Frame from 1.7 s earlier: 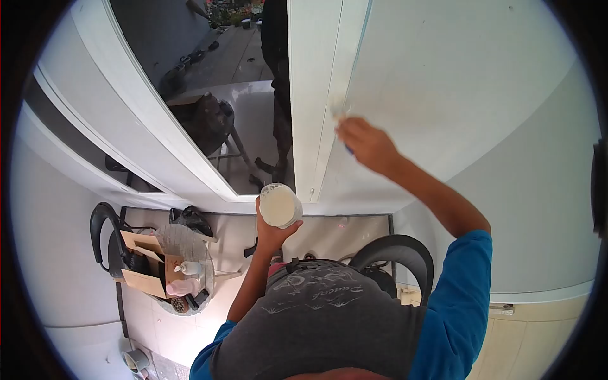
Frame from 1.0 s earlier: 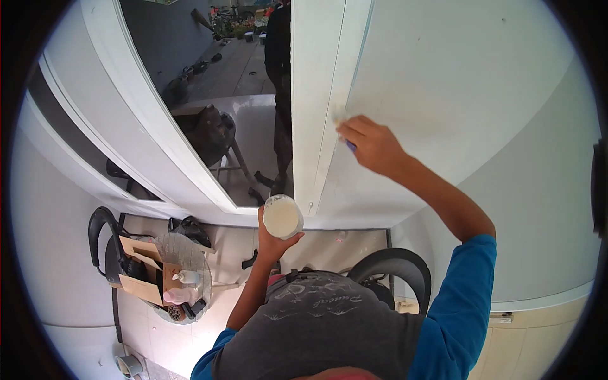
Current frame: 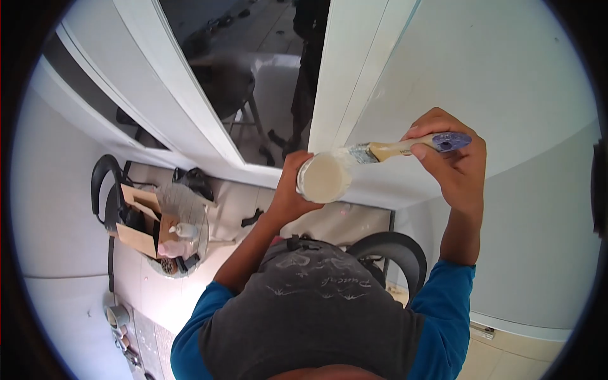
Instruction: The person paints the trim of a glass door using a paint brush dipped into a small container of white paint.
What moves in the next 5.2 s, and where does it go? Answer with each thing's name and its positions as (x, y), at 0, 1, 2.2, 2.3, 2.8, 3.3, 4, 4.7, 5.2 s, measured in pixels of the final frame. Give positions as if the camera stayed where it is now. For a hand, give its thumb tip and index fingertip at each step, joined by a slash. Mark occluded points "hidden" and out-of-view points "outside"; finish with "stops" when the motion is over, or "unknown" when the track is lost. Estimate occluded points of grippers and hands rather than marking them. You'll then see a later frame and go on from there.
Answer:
small round paint container: (321, 179) (323, 176) (322, 170) (321, 167) (316, 152) (322, 136) (331, 143) (329, 154) (307, 163)
paint brush with purple-tipped handle: (399, 149) (339, 173) (353, 169) (358, 161) (345, 148) (342, 127) (350, 137) (386, 154) (404, 76)
left hand: (325, 198)/(311, 156) (331, 198)/(319, 151) (327, 195)/(310, 152) (326, 192)/(308, 150) (319, 177)/(307, 136) (320, 159)/(317, 117) (323, 164)/(328, 126) (335, 180)/(324, 143) (319, 187)/(299, 153)
right hand: (414, 149)/(411, 137) (337, 182)/(341, 166) (353, 169)/(362, 158) (365, 153)/(373, 146) (347, 144)/(359, 140) (343, 123)/(353, 124) (349, 133)/(358, 134) (402, 151)/(398, 154) (400, 88)/(406, 79)

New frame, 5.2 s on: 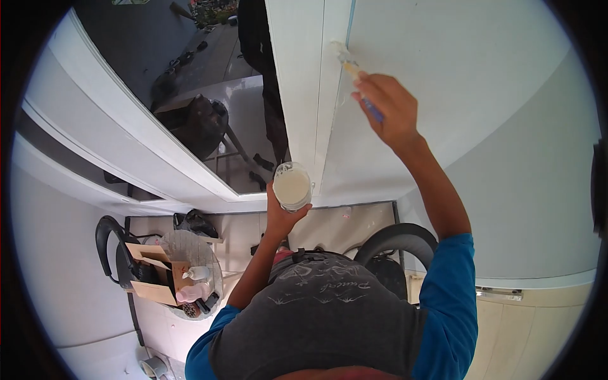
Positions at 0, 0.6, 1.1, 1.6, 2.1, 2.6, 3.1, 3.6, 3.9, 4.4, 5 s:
paint brush with purple-tipped handle: (358, 80) (361, 22) (350, 70) (335, 134) (345, 100) (380, 33) (374, 46) (357, 98) (385, 22) (359, 58) (340, 76)
right hand: (358, 93)/(361, 83) (356, 43)/(356, 29) (347, 81)/(346, 67) (336, 144)/(334, 136) (347, 116)/(344, 106) (377, 43)/(379, 29) (369, 46)/(374, 43) (354, 93)/(362, 97) (386, 19)/(394, 23) (353, 72)/(356, 62) (337, 86)/(338, 73)

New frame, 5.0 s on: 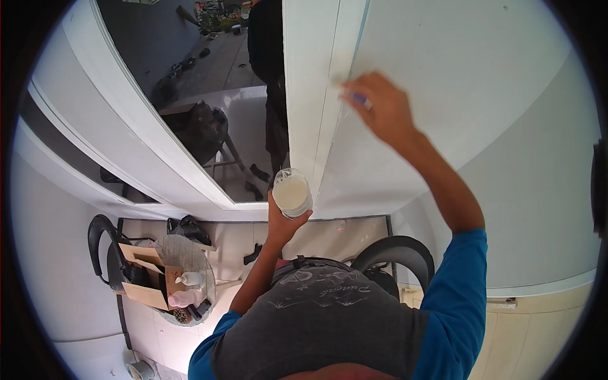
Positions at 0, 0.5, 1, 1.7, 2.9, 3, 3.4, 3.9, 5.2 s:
small round paint container: (292, 193) (292, 195) (294, 195) (297, 193) (300, 197) (300, 198) (295, 197) (297, 200) (307, 213)
paint brush with purple-tipped handle: (349, 90) (335, 139) (350, 86) (353, 100) (367, 81) (348, 97) (326, 168) (336, 141) (372, 173)
left hand: (310, 212)/(284, 187) (311, 214)/(286, 189) (312, 215)/(288, 190) (314, 214)/(290, 189) (316, 218)/(293, 192) (317, 218)/(293, 193) (313, 218)/(289, 193) (314, 220)/(290, 195) (316, 230)/(297, 199)
right hand: (344, 99)/(347, 87) (334, 150)/(330, 144) (351, 105)/(344, 96) (354, 118)/(348, 108) (360, 104)/(357, 93) (350, 120)/(341, 111) (323, 174)/(320, 167) (338, 160)/(330, 154) (386, 164)/(385, 160)

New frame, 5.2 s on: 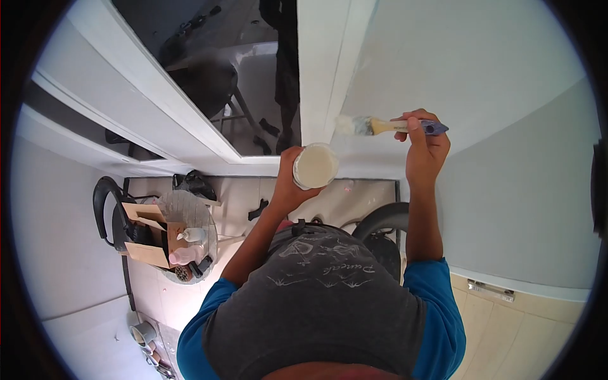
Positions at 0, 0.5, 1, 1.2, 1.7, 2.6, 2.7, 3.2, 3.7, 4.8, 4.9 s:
small round paint container: (314, 166) (324, 168) (320, 164) (318, 162) (309, 152) (294, 137) (295, 137) (292, 129) (280, 131) (276, 130) (275, 130)
paint brush with purple-tipped handle: (389, 126) (331, 168) (331, 156) (345, 148) (333, 141) (298, 134) (300, 135) (327, 149) (337, 138) (344, 104) (337, 118)
left hand: (322, 186)/(304, 151) (334, 191)/(319, 150) (328, 186)/(312, 144) (324, 184)/(308, 144) unknown
right hand: (406, 118)/(404, 114) (329, 178)/(331, 165) (327, 168)/(332, 154) (343, 146)/(350, 140) (329, 136)/(340, 139) (302, 128)/(307, 135) (307, 127)/(312, 135) (344, 159)/(338, 161) (345, 147)/(343, 143) (348, 119)/(347, 111) (341, 129)/(340, 123)

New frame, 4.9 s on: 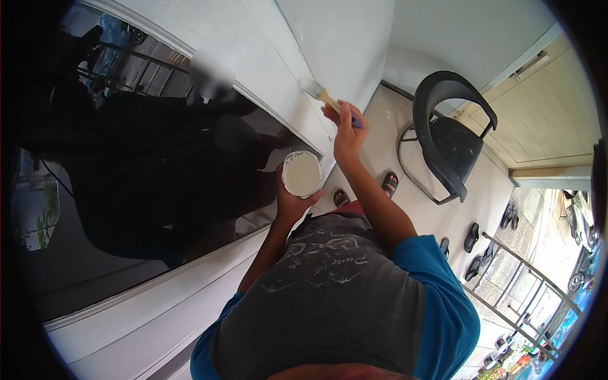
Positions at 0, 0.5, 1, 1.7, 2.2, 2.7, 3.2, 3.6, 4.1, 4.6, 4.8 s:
paint brush with purple-tipped handle: (331, 103) (334, 74) (339, 97) (339, 103) (342, 125) (326, 72) (326, 78) (341, 123) (323, 69) (327, 73) (328, 88)
right hand: (347, 105)/(337, 103) (357, 80)/(343, 76) (352, 92)/(343, 93) (350, 98)/(343, 100) (353, 120)/(346, 120) (349, 73)/(335, 70) (345, 77)/(334, 74) (349, 117)/(344, 117) (347, 73)/(334, 70) (350, 75)/(339, 74) (346, 89)/(336, 88)

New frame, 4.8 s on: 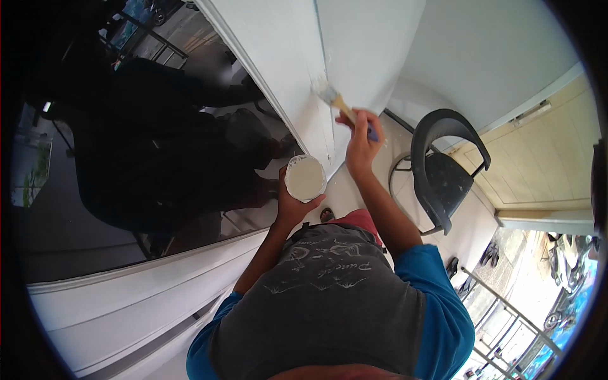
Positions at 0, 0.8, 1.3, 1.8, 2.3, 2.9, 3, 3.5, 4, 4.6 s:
small round paint container: (305, 178) (376, 161) (400, 165) (394, 175) (394, 173) (385, 176) (385, 177) (384, 180) (363, 181) (339, 182)
paint brush with purple-tipped handle: (345, 109) (449, 111) (459, 151) (415, 173) (416, 164) (419, 172) (419, 173) (415, 177) (411, 175) (362, 178)
left hand: (322, 198)/(298, 167) (390, 180)/(358, 146) (412, 182)/(381, 152) (413, 186)/(376, 161) (410, 186)/(376, 162) (402, 187)/(371, 172) unknown
right hand: (361, 114)/(352, 111) (463, 111)/(458, 100) (465, 153)/(463, 137) (420, 178)/(412, 169) (420, 171)/(414, 158) (418, 180)/(420, 164) (418, 179)/(421, 164) (414, 184)/(418, 171) (408, 182)/(415, 169) (356, 184)/(366, 174)

